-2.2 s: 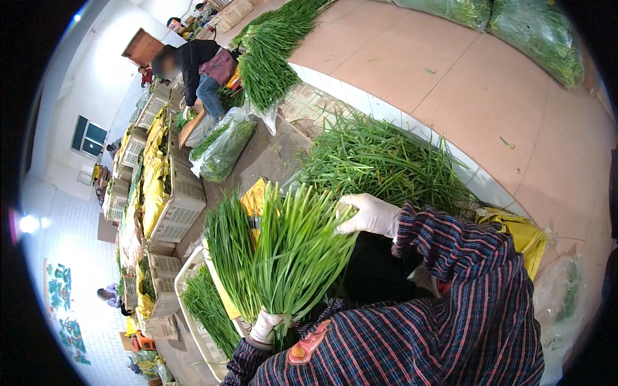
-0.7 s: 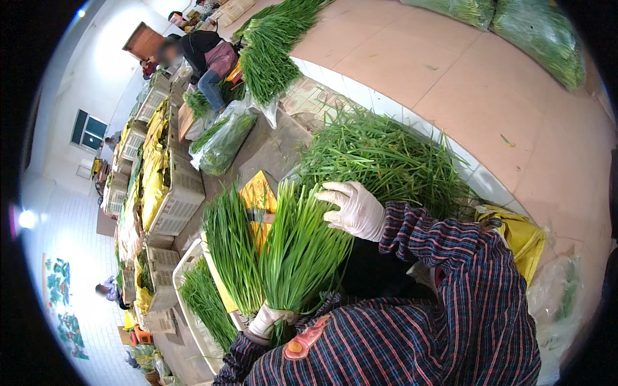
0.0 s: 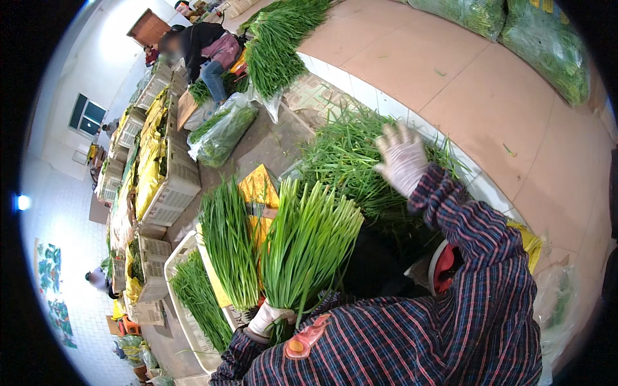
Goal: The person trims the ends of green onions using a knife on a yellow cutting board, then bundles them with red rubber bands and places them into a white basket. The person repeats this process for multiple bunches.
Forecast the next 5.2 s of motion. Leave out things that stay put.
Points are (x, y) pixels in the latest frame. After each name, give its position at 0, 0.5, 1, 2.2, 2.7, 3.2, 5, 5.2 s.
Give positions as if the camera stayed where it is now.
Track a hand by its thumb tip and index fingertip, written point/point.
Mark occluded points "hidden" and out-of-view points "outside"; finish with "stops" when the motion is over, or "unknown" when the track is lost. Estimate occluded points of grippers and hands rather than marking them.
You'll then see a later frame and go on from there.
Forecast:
bunch of green onions: (301, 253) (308, 251) (294, 243) (292, 235) (270, 199) (250, 190) (223, 168) (226, 167)
left hand: (293, 314)/(294, 308) (300, 320)/(302, 303) (250, 300)/(263, 277) (242, 252)/(272, 236) (230, 217)/(226, 180) (203, 206)/(203, 179) (169, 208)/(175, 174) (172, 207)/(178, 169)
right hand: (374, 167)/(383, 143) (359, 169)/(367, 160) (403, 145)/(404, 145) (359, 198)/(359, 192) (312, 150)/(302, 152) (326, 153)/(314, 143) (317, 124)/(310, 136) (317, 115)/(308, 117)

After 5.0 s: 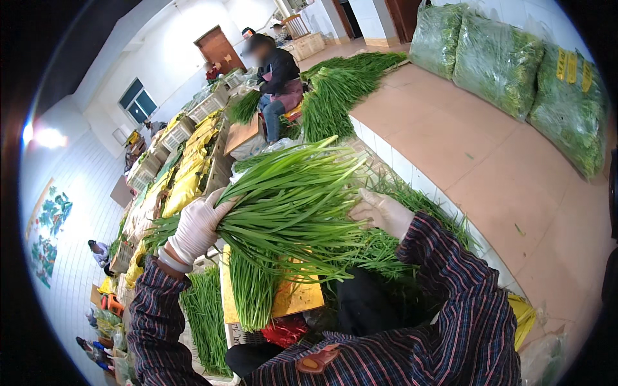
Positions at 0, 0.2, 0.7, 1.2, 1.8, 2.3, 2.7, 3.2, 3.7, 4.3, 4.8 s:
bunch of green onions: (280, 205) (283, 205) (276, 205) (270, 224) (215, 236) (187, 261) (174, 237) (218, 234) (210, 199) (222, 202) (255, 188)
left hand: (224, 221)/(240, 197) (227, 221)/(245, 194) (220, 218)/(242, 190) (223, 245)/(232, 209) (172, 255)/(167, 224) (145, 278)/(134, 252) (147, 261)/(126, 233) (175, 265)/(153, 232) (169, 231)/(152, 198) (174, 236)/(155, 196) (202, 209)/(201, 170)
right hand: (361, 190)/(352, 198) (361, 182)/(353, 181) (344, 190)/(335, 183) (359, 202)/(350, 189) (364, 331)/(367, 327) (358, 308)/(361, 306) (391, 284)/(387, 266) (348, 285)/(350, 280) (377, 288)/(383, 288) (386, 295)/(395, 297) (448, 231)/(442, 236)

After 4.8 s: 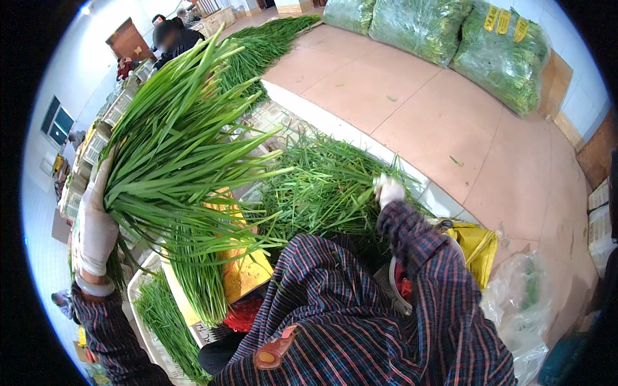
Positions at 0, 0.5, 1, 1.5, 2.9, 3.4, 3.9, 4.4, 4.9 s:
bunch of green onions: (169, 159) (207, 110) (236, 122) (275, 163) (227, 211) (227, 216) (234, 222) (246, 220) (251, 200)
left hand: (120, 200)/(112, 152) (165, 148)/(177, 115) (208, 152)/(221, 136) (245, 209)/(248, 167) (220, 220)/(252, 200) (218, 215)/(242, 197) (220, 224)/(246, 212) (218, 210)/(245, 201) (261, 209)/(225, 160)
right hand: (381, 172)/(375, 178) (351, 119)/(344, 119) (303, 223)/(300, 209) (286, 178)/(243, 183) (242, 245)/(229, 255) (277, 164)/(286, 146) (262, 229)/(263, 223) (271, 177)/(278, 174) (271, 183)/(258, 177)

